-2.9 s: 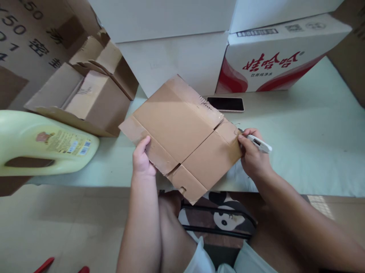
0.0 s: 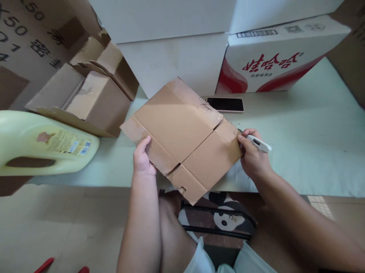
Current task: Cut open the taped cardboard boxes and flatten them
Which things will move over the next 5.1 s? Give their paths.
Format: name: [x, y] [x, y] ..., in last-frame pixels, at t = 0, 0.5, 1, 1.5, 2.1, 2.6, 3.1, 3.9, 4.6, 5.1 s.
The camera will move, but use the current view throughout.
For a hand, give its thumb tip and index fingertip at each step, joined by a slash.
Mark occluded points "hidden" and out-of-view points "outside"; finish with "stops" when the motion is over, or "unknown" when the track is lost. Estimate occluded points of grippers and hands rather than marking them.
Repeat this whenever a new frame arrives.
flattened brown cardboard box: [181, 139] [184, 135] [181, 140] [184, 134] [176, 131] [182, 129] [192, 137] [186, 124] [169, 137] [183, 140]
white utility knife: [257, 142] [258, 141] [270, 145] [235, 158] [240, 157] [266, 148] [253, 152] [235, 160] [247, 162] [259, 149]
left hand: [149, 136]/[151, 131] [158, 137]/[156, 134] [161, 136]/[158, 134] [164, 134]/[162, 132] [153, 133]/[151, 131] [142, 134]/[148, 132] [150, 130]/[148, 130] [142, 130]/[160, 129] [139, 134]/[147, 129] [155, 133]/[155, 130]
right hand: [237, 137]/[243, 137] [240, 136]/[246, 136] [251, 134]/[254, 133] [223, 153]/[213, 153] [223, 150]/[221, 145] [258, 134]/[252, 134] [239, 139]/[233, 138] [222, 157]/[216, 153] [227, 153]/[222, 149] [246, 136]/[241, 132]

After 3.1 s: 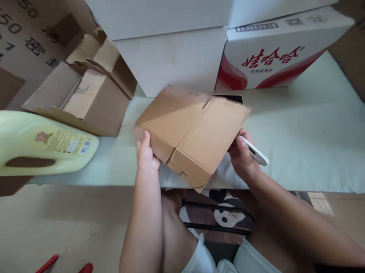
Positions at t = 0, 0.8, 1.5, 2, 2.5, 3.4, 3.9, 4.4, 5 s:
flattened brown cardboard box: [191, 135] [185, 122] [167, 135] [182, 138] [186, 143] [176, 127] [236, 117] outside hidden
white utility knife: [252, 149] [235, 157] [247, 159] [258, 146] [238, 140] [233, 139] stops
left hand: [148, 128]/[147, 128] [140, 128]/[159, 127] [137, 132]/[145, 127] [154, 132]/[154, 128] [160, 132]/[160, 130] [143, 133]/[143, 128] [153, 132]/[161, 132] [160, 129]/[168, 133] [137, 135]/[147, 139]
right hand: [238, 137]/[233, 136] [221, 154]/[215, 151] [226, 151]/[221, 146] [246, 133]/[240, 129] [230, 136]/[228, 128] [226, 148]/[220, 140] [264, 145]/[264, 150] [358, 114]/outside [256, 119]/[256, 112]

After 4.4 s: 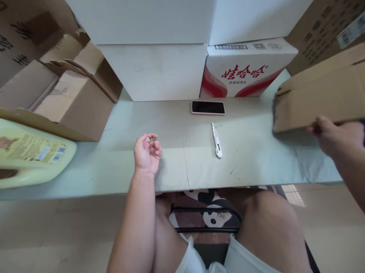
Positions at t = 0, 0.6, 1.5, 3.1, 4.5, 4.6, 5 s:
taped brown cardboard box: [60, 102] [60, 102] [60, 102] [194, 148] [185, 133] [190, 129] [182, 122]
left hand: [146, 133]/[154, 137] [122, 140]/[133, 143] [91, 151]/[96, 153] [161, 133]/[161, 137] [143, 132]/[148, 129] unknown
right hand: [308, 120]/[314, 120] [235, 124]/[235, 117] unknown

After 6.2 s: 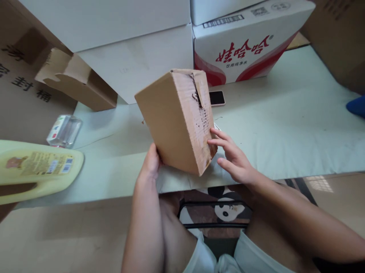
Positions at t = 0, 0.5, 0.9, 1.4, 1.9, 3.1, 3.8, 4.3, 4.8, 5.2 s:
white utility knife: [217, 128] [217, 128] [217, 128] [217, 128] [217, 128] [217, 128] [217, 135] [254, 142] [235, 190] [247, 181]
taped brown cardboard box: [178, 120] [179, 119] [179, 119] [181, 116] [190, 122] [168, 151] [177, 150] stops
right hand: [216, 161]/[206, 143] [215, 161]/[206, 142] [214, 160]/[206, 143] [213, 158]/[206, 137] [217, 155]/[212, 133] [204, 176]/[193, 166] [220, 143]/[215, 139] [233, 138]/[238, 134] [228, 190]/[208, 185] [241, 180]/[219, 175]

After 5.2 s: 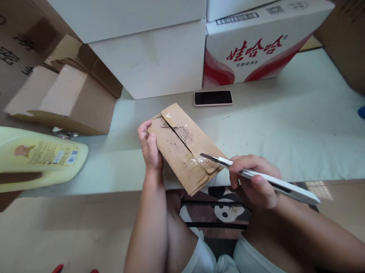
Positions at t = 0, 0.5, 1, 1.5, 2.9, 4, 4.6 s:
white utility knife: [262, 179] [251, 155] [248, 152] stops
right hand: [254, 179]/[230, 173] [251, 149]/[232, 144] [250, 145]/[232, 146] [249, 144]/[232, 145] [247, 144]/[232, 146] stops

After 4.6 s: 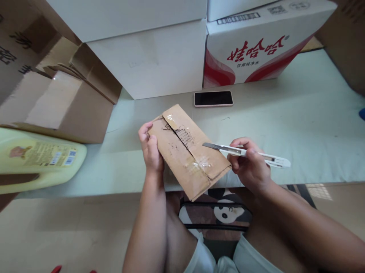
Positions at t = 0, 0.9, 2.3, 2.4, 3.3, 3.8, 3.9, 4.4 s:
white utility knife: [249, 155] [253, 156] [225, 141] [224, 140] [218, 134] [217, 134] stops
right hand: [247, 147]/[232, 149] [252, 149]/[237, 150] [222, 150]/[217, 138] [224, 149]/[218, 136] [221, 152]/[216, 145] [219, 155]/[213, 147] stops

